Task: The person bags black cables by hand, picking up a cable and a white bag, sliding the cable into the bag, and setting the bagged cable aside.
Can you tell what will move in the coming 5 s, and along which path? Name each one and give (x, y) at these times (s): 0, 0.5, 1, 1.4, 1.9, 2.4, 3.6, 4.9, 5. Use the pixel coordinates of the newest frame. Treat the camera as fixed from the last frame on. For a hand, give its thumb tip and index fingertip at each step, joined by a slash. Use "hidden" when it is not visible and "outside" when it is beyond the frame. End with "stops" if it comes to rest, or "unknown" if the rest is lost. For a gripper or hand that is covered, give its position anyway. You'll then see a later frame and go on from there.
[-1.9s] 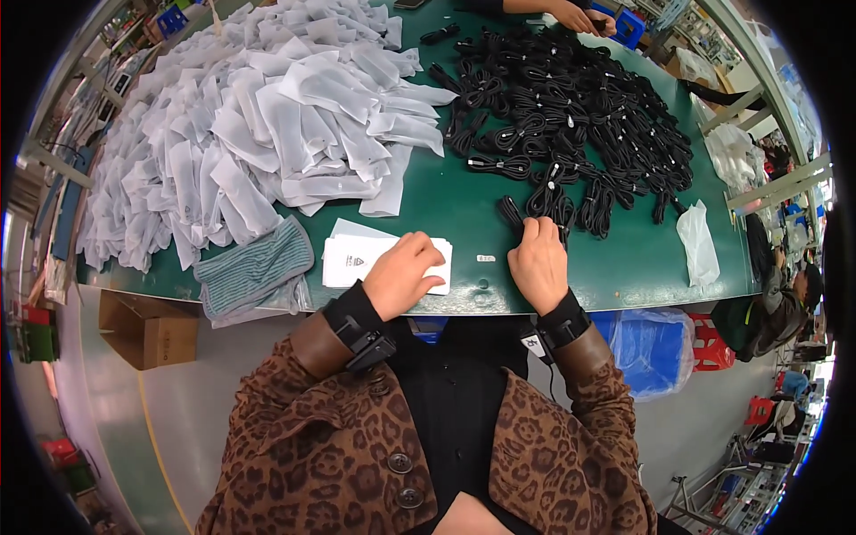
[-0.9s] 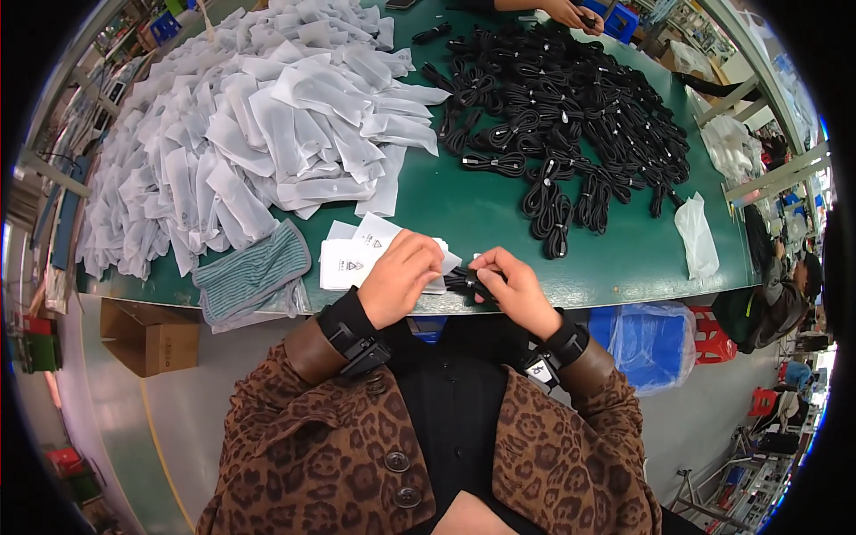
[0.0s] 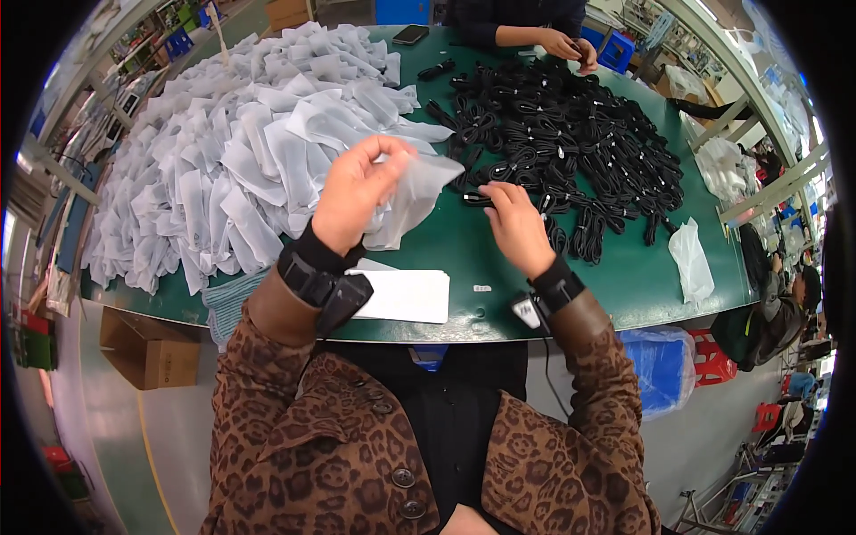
white translucent bag: (408, 194) (318, 122) hidden hidden hidden hidden hidden hidden hidden
coiled black cable: (492, 199) (504, 220) (497, 229) (495, 233) hidden hidden hidden (493, 293) (493, 292)
left hand: (402, 157)/(406, 165) (283, 107)/(289, 114) (368, 208)/(384, 153) (366, 222)/(386, 177) (358, 248)/(386, 193) (386, 345)/(390, 289) (411, 352)/(406, 298) (454, 319)/(451, 299) (453, 319)/(450, 298)
right hand: (487, 216)/(483, 196) (501, 231)/(502, 215) (505, 246)/(495, 207) (510, 244)/(489, 206) (504, 217)/(498, 188) (437, 171)/(440, 127) (458, 138)/(453, 136) (492, 299)/(494, 282) (492, 300)/(494, 283)

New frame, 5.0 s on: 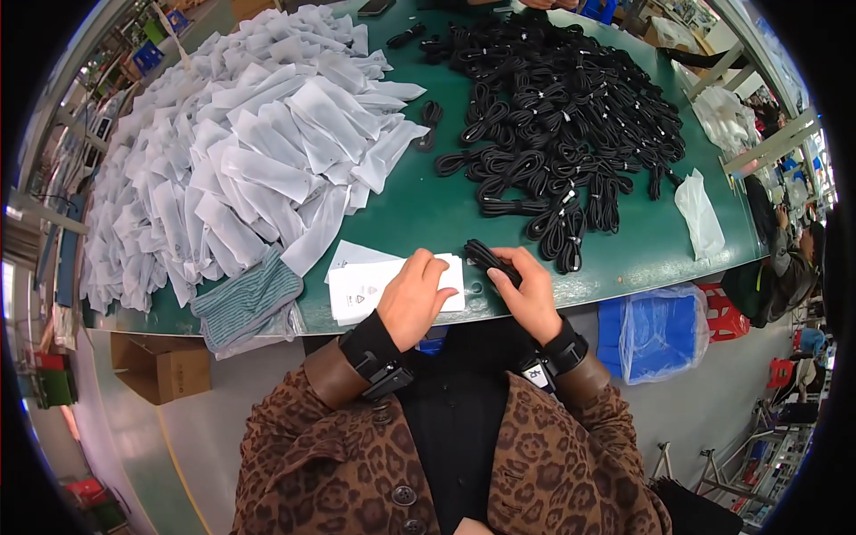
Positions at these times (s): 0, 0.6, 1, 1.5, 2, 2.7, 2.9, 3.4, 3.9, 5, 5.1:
coiled black cable: (494, 262) (486, 274) (484, 277) (482, 269) (482, 267) (467, 281) (461, 289) (456, 256) (414, 202) hidden hidden
white translucent bag: (392, 285) (393, 285) (393, 288) (396, 289) (394, 288) (394, 285) (397, 268) (416, 262) (398, 224) hidden hidden
coiled black cable: (428, 124) (428, 124) (428, 124) (428, 124) (428, 124) (428, 124) (428, 124) (428, 124) (428, 124) (458, 119) (471, 155)
left hand: (453, 296)/(446, 274) (435, 282)/(430, 277) (405, 278)/(406, 274) (273, 302)/(266, 296) (430, 291)/(427, 281) (424, 281)/(421, 277) (432, 285)/(430, 279) (429, 252)/(424, 249) (395, 182)/(403, 188) (450, 290)/(445, 282) (447, 285)/(441, 280)
right hand: (492, 271)/(494, 253) (485, 281)/(485, 259) (485, 284)/(484, 261) (482, 275)/(481, 253) (482, 276)/(482, 255) (482, 293)/(472, 271) (479, 296)/(467, 281) (451, 274)/(454, 239) (434, 221)/(417, 186) (466, 131)/(465, 120) (481, 170)/(479, 152)

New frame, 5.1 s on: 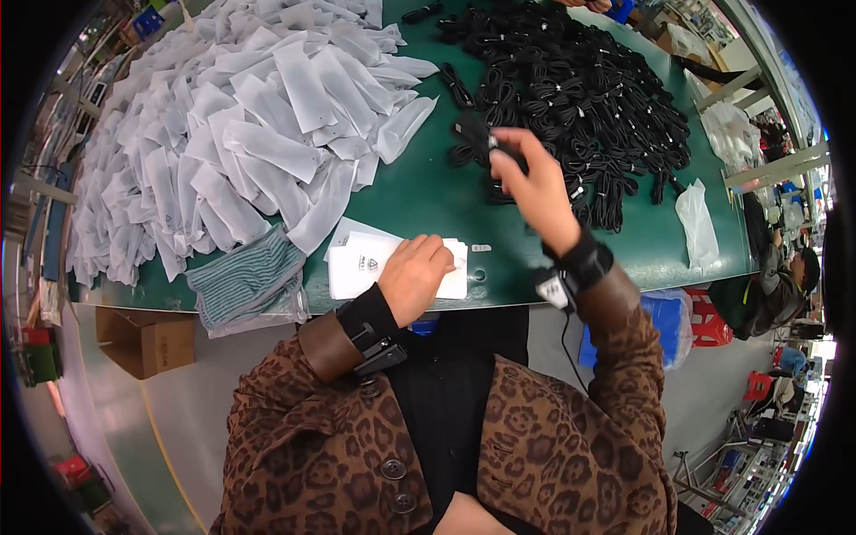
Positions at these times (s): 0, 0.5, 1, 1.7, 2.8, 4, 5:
coiled black cable: (488, 142) (481, 268) (479, 265) (403, 102) hidden hidden hidden
white translucent bag: (396, 267) (403, 269) (418, 257) (383, 133) hidden hidden hidden
coiled black cable: (456, 86) (456, 86) (456, 86) (458, 78) (501, 219) (477, 289) hidden
white translucent bag: hidden hidden hidden (403, 263) (397, 268) (406, 271) (354, 121)
left hand: (449, 270)/(443, 265) (438, 261)/(434, 257) (446, 257)/(447, 254) (368, 81)/(387, 84) (454, 278)/(447, 270) (440, 271)/(439, 265) (395, 190)/(394, 166)
right hand: (495, 157)/(494, 138) (502, 289)/(498, 265) (485, 270)/(480, 247) (468, 97)/(467, 78) (512, 234)/(510, 219) (484, 289)/(479, 273) (533, 212)/(527, 188)

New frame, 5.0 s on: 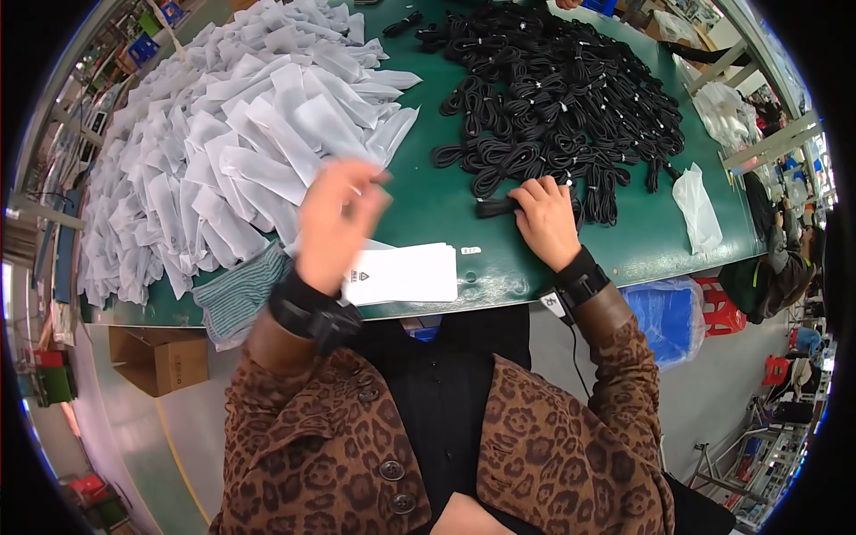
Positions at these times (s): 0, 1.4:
coiled black cable: (507, 206) (473, 275)
left hand: (379, 200)/(376, 176) (446, 271)/(444, 265)
right hand: (524, 211)/(515, 188) (484, 287)/(470, 259)

